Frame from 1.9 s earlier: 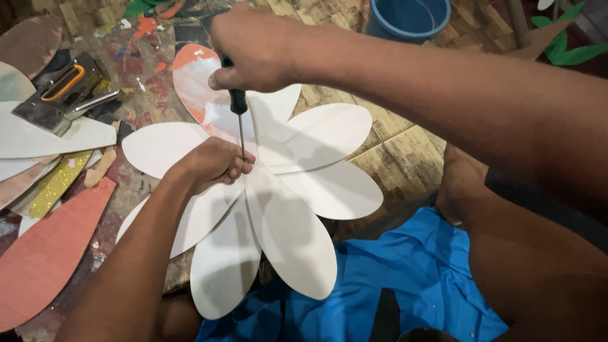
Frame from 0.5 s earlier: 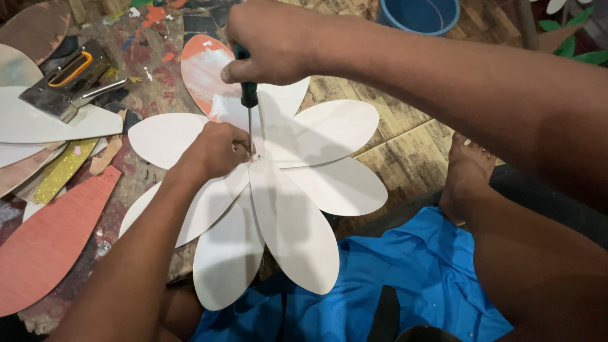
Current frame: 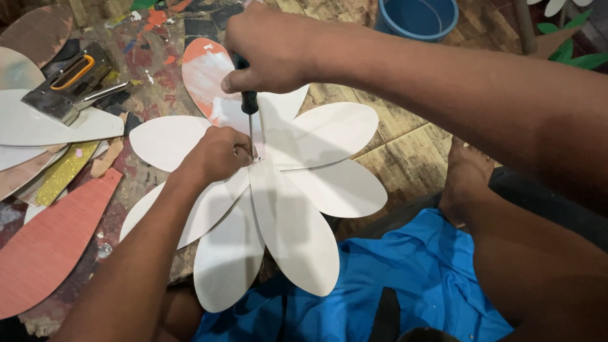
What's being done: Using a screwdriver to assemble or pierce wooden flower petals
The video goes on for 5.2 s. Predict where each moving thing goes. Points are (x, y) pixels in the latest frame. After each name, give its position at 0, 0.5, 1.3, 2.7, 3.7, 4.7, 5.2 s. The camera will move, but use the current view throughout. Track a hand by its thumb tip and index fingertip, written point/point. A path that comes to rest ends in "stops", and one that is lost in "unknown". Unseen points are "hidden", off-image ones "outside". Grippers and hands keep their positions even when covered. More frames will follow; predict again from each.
green-handled screwdriver: (249, 102) (250, 102) (263, 117) (265, 101) (249, 117) (254, 113) (251, 136)
left hand: (239, 157)/(248, 161) (236, 156)/(246, 160) (245, 160)/(252, 157) (256, 153)/(254, 151) (254, 159)/(256, 157) (249, 166)/(251, 155) (255, 170)/(253, 155)
right hand: (235, 84)/(256, 70) (237, 86)/(250, 71) (245, 82)/(292, 76) (250, 60)/(294, 61) (230, 72)/(289, 75) (275, 114)/(258, 93) (268, 119)/(277, 119)

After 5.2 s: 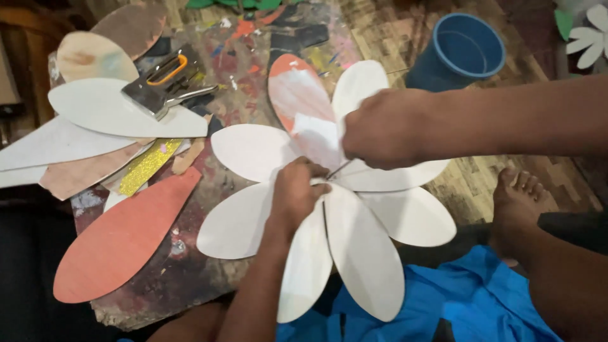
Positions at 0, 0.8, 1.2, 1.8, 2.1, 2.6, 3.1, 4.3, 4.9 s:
green-handled screwdriver: (346, 162) (336, 165) (354, 161) (335, 171) (357, 154) (356, 171) (342, 167) (348, 149) (347, 150)
left hand: (329, 190)/(327, 176) (320, 183)/(322, 180) (324, 186)/(325, 177) (324, 195)/(319, 177) (329, 194)/(327, 172) (328, 185)/(323, 185) (321, 184)/(323, 179) (330, 178)/(329, 178) (327, 182)/(328, 177)
right hand: (366, 149)/(374, 150) (370, 154)/(366, 158) (348, 161)/(361, 172) (363, 153)/(364, 157) (353, 147)/(369, 157) (369, 142)/(378, 158) (365, 160)/(369, 162) (349, 164)/(341, 130) (364, 142)/(363, 128)

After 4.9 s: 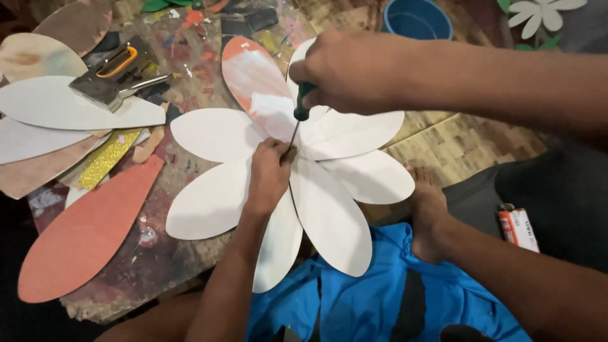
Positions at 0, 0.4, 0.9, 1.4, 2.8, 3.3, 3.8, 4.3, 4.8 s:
green-handled screwdriver: (302, 109) (309, 115) (306, 117) (316, 117) (303, 129) (298, 134) (302, 128) (307, 129) (319, 138)
left hand: (293, 154)/(294, 149) (290, 159)/(286, 141) (293, 163)/(286, 149) (297, 161)/(293, 151) (294, 164)/(292, 152) (294, 162)/(295, 149) (296, 161)/(293, 147) (281, 158)/(291, 151) (292, 178)/(296, 170)
right hand: (316, 98)/(315, 85) (304, 91)/(335, 86) (326, 110)/(308, 86) (311, 93)/(353, 84) (316, 114)/(306, 116) (314, 115)/(305, 120) (317, 120)/(301, 118) (330, 120)/(305, 126) (330, 138)/(325, 142)

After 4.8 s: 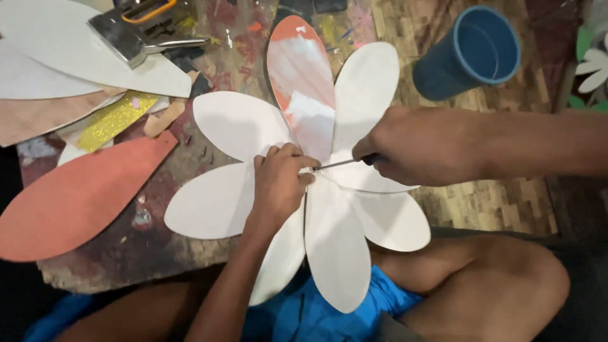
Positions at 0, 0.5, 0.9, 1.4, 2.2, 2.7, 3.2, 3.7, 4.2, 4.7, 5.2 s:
green-handled screwdriver: (368, 160) (368, 162) (347, 150) (350, 160) (330, 160) (349, 155) (354, 159) (370, 175) (362, 166) (369, 171) (351, 155)
left hand: (313, 179)/(318, 170) (325, 175)/(317, 163) (318, 170)/(313, 162) (326, 160)/(313, 160) (321, 165)/(314, 161) (319, 162)/(310, 159) (316, 173)/(312, 166) (316, 162)/(314, 158) (326, 175)/(319, 158) (324, 173)/(318, 168) (325, 182)/(318, 164)
right hand: (382, 167)/(371, 164) (370, 162)/(363, 173) (378, 155)/(347, 143) (371, 212)/(379, 172) (388, 218)/(386, 194) (363, 171)/(339, 152) (358, 167)/(384, 141) (381, 190)/(362, 170) (359, 168)/(355, 172) (391, 200)/(385, 178) (359, 154)/(362, 149)

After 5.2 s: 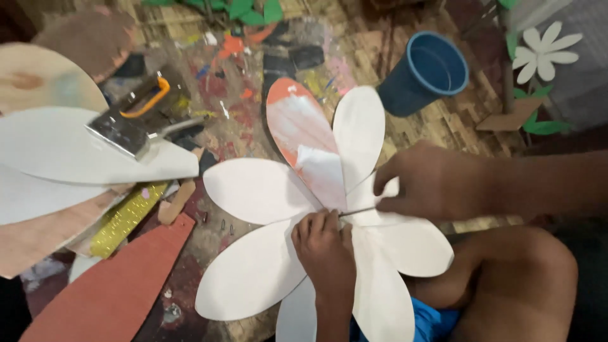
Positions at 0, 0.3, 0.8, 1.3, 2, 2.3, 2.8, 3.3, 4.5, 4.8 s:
green-handled screwdriver: (378, 207) (382, 209) (373, 209) (372, 197) (425, 172) (404, 154) (399, 168) (405, 176) (365, 199) (366, 197)
left hand: (349, 231)/(337, 215) (351, 231)/(333, 201) (347, 231)/(333, 203) (322, 234)/(313, 206) (283, 239)/(286, 213) (272, 227)/(287, 227) (282, 218)/(285, 217) (282, 220)/(290, 221) (327, 224)/(316, 201) (327, 221)/(315, 197)
right hand: (388, 207)/(386, 197) (419, 205)/(413, 202) (377, 207)/(394, 225) (395, 200)/(384, 185) (468, 134)/(453, 146) (456, 133)/(443, 140) (453, 141)/(427, 144) (460, 157)/(440, 140) (404, 195)/(375, 162) (381, 191)/(399, 164)

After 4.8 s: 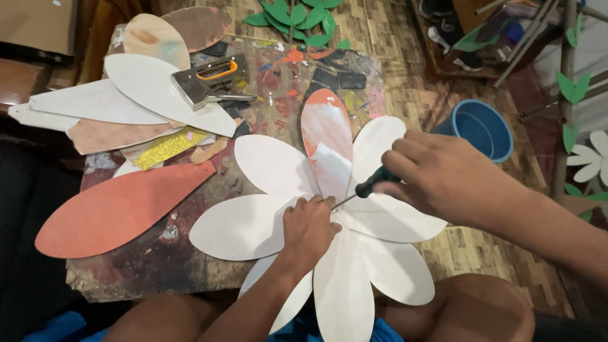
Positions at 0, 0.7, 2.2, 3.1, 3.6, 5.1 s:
green-handled screwdriver: (366, 188) (373, 195) (392, 207) (384, 212) (384, 202) (389, 210)
left hand: (333, 226)/(330, 203) (336, 229)/(332, 202) (312, 224)/(312, 212) (306, 216)/(307, 213) (309, 228)/(308, 215) (315, 226)/(312, 207)
right hand: (379, 186)/(398, 169) (390, 200)/(409, 186) (399, 195)/(393, 213) (411, 213)/(389, 208) (398, 214)/(379, 192) (424, 209)/(438, 214)

